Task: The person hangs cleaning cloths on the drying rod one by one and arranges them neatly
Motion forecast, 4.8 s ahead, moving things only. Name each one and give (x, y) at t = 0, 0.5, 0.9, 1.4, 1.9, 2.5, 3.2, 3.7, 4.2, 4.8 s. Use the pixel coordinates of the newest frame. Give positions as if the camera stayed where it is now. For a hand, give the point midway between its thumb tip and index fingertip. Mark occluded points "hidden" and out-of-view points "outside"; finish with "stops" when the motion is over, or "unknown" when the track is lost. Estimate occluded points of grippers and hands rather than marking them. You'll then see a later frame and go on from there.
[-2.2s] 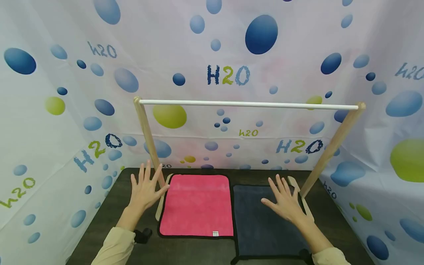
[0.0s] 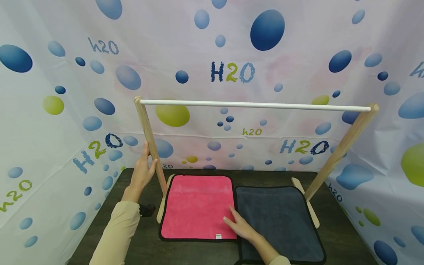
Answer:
pink cleaning cloth with black trim: (199, 207) (199, 207) (199, 207) (199, 208) (198, 208) (194, 208) (209, 195) (216, 178) (219, 160) (216, 141)
right hand: (226, 213) (229, 210) (232, 207) (231, 207) (227, 203) (218, 190) (210, 173) (217, 155) (218, 137) (215, 114)

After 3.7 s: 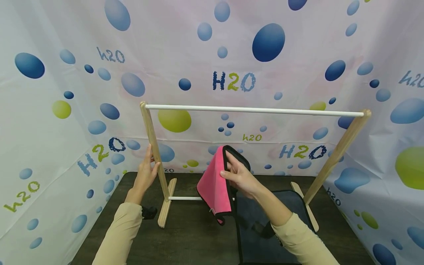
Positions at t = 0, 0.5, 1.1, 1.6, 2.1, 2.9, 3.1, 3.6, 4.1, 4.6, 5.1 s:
pink cleaning cloth with black trim: (217, 183) (220, 166) (217, 148) (216, 132) (221, 115) (218, 118) (218, 118) stops
left hand: (154, 154) (153, 154) (154, 154) (154, 153) (154, 153) (153, 155) (153, 154) (153, 154) (168, 160) (192, 162) (191, 152)
right hand: (218, 160) (219, 143) (216, 122) (218, 102) (220, 80) (225, 77) (227, 79) (229, 81) stops

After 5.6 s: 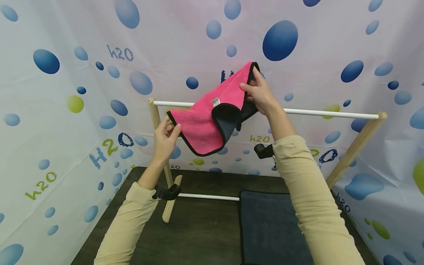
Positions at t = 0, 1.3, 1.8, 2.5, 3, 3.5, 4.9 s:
pink cleaning cloth with black trim: (213, 113) (205, 114) (206, 123) (208, 128) (207, 127) stops
left hand: (179, 120) (161, 90) (157, 99) (157, 117) (155, 112) (154, 105) (155, 121)
right hand: (245, 72) (247, 97) (250, 108) (257, 120) stops

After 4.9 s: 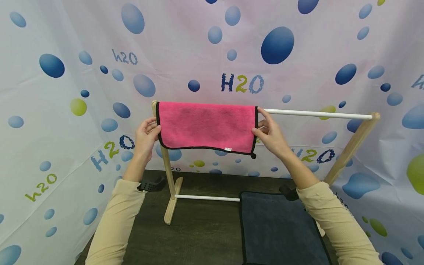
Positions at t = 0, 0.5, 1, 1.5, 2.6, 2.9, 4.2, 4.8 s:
left hand: (158, 122) (162, 133) (162, 142) (159, 150) (165, 160) stops
right hand: (255, 118) (254, 125) (253, 139) (254, 148) (263, 174) (266, 183) (295, 212) (308, 221)

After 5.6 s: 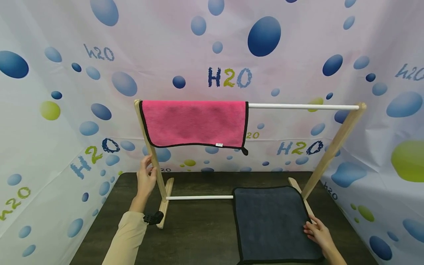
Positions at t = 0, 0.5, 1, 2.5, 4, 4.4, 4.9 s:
dark gray cleaning cloth with blue underside: (274, 223) (274, 223) (275, 223) (273, 224) (292, 170) (300, 155) (301, 135)
right hand: (309, 220) (314, 221) (313, 224) (294, 200) (307, 142) (317, 123) (321, 98)

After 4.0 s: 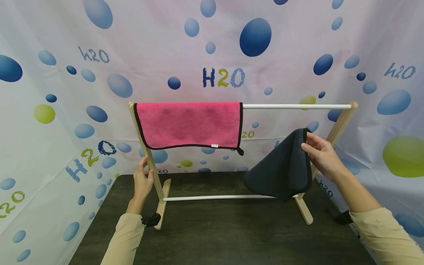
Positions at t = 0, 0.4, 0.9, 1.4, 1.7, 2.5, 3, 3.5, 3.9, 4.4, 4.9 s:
dark gray cleaning cloth with blue underside: (285, 168) (292, 153) (293, 133) (301, 122) (302, 111) (305, 120) (303, 122) stops
left hand: (148, 163) (148, 164) (148, 164) (148, 164) (148, 164) (148, 164) (148, 164) (147, 164) (148, 167) (166, 173) (209, 174)
right hand: (300, 140) (309, 121) (312, 97) (317, 75) (318, 63) (323, 75) (319, 79) stops

